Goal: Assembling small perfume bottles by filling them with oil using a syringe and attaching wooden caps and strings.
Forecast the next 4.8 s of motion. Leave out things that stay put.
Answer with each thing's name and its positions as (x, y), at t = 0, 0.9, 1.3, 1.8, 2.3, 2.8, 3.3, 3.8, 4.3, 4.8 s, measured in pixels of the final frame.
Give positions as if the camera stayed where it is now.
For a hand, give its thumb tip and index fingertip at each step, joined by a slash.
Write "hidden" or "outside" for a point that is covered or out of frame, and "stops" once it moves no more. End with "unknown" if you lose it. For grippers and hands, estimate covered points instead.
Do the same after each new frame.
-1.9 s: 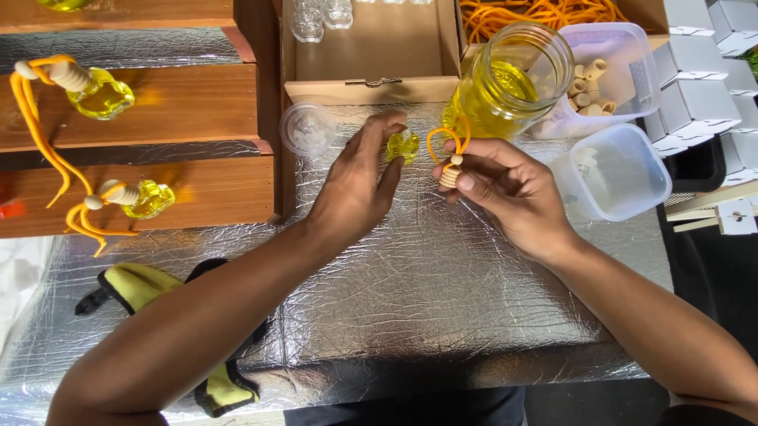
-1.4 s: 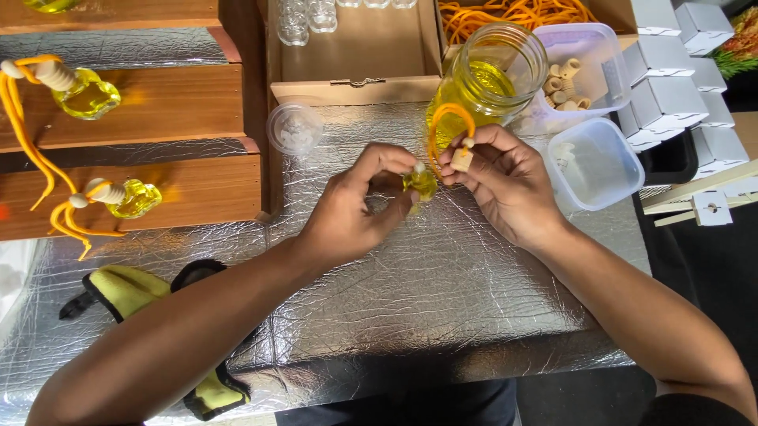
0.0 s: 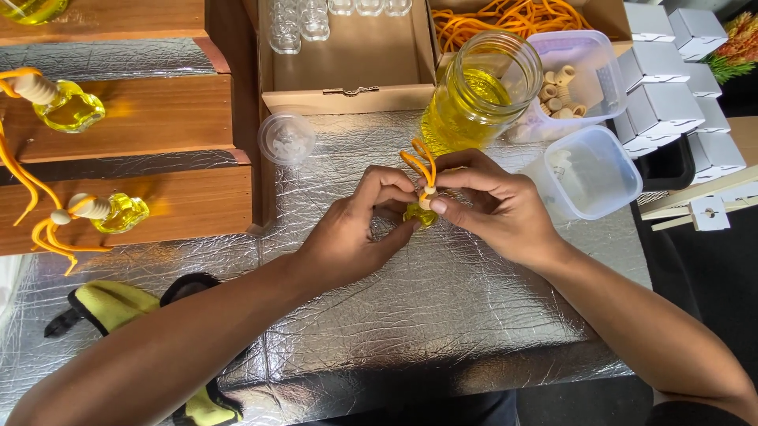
wooden cap with orange string: (428, 199) (423, 206) (424, 210) (423, 208) (425, 208) (432, 205) (429, 211) (427, 218) (424, 222) (429, 206)
small glass bottle of yellow oil: (419, 214) (412, 216) (411, 218) (409, 217) (420, 221) (420, 218) (419, 228) (418, 233) (419, 240) (420, 224)
left hand: (415, 222)/(412, 185) (418, 232)/(412, 209) (425, 241)/(419, 202) (416, 235)/(404, 203) (417, 235)/(404, 207) (420, 230)/(424, 191) (413, 227)/(424, 201) (415, 237)/(440, 213) (422, 255)/(426, 219) (418, 246)/(427, 225)
right hand: (433, 208)/(427, 182) (430, 208)/(426, 186) (426, 218)/(429, 196) (427, 215)/(430, 193) (431, 214)/(428, 192) (435, 216)/(431, 193) (435, 217)/(427, 206) (432, 213)/(415, 214) (429, 229)/(425, 218) (433, 216)/(415, 205)

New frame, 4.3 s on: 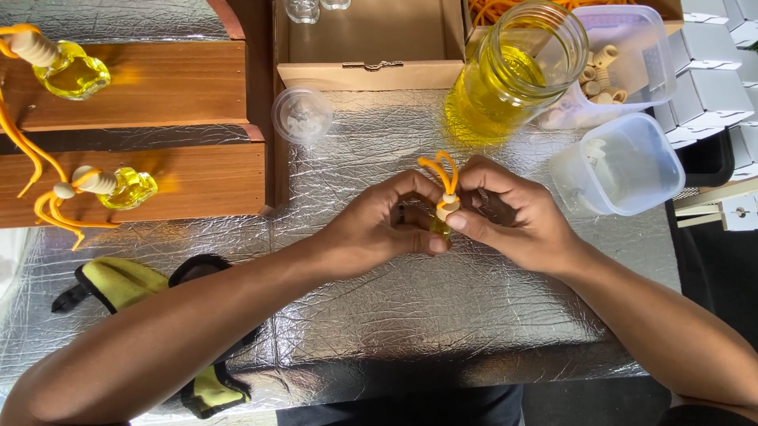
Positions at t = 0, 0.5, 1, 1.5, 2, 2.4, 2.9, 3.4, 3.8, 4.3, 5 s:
wooden cap with orange string: (447, 209) (454, 192) (451, 209) (451, 205) (447, 211) (448, 212) (441, 181) (435, 186) (425, 189) (418, 199) (419, 193)
small glass bottle of yellow oil: (439, 228) (443, 211) (437, 224) (439, 226) (429, 227) (430, 229) (434, 202) (429, 206) (422, 212) (417, 208) (411, 202)
left hand: (442, 244)/(447, 206) (438, 234)/(448, 213) (452, 255)/(438, 214) (454, 253)/(455, 232) (449, 243)/(435, 255) (453, 242)/(431, 257) (455, 229)/(458, 217) (426, 186)/(431, 169) (429, 189)/(427, 184) (428, 182)/(433, 159) (425, 174)/(427, 172)
right hand: (451, 218)/(448, 205) (457, 204)/(438, 191) (448, 222)/(438, 208) (451, 212)/(433, 205) (443, 217)/(430, 207) (446, 219)/(433, 212) (452, 205)/(435, 189) (440, 204)/(431, 186) (436, 207)/(427, 196) (429, 205)/(423, 188) (419, 208)/(423, 190)

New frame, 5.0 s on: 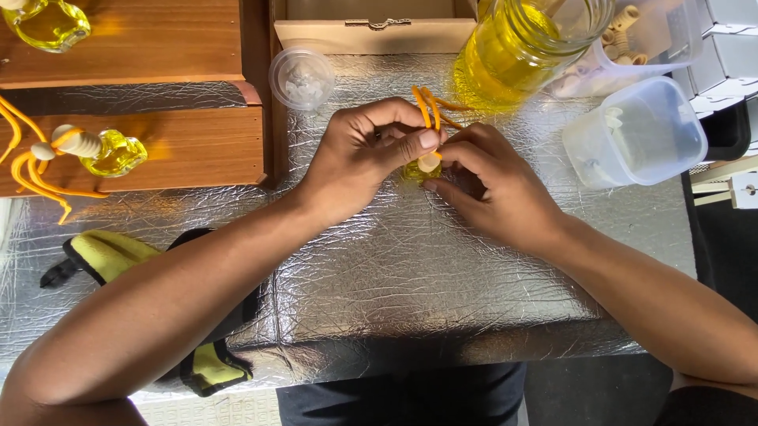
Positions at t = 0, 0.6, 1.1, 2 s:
wooden cap with orange string: (429, 161) (438, 116) (424, 91) (425, 92)
small glass bottle of yellow oil: (420, 172) (431, 130) (419, 107) (421, 112)
left hand: (437, 138)/(438, 137) (414, 130)/(426, 108) (408, 110)/(410, 87) (401, 123)/(408, 102)
right hand: (428, 179)/(433, 159) (441, 148)/(450, 117) (444, 155)/(446, 117) (440, 169)/(441, 115)

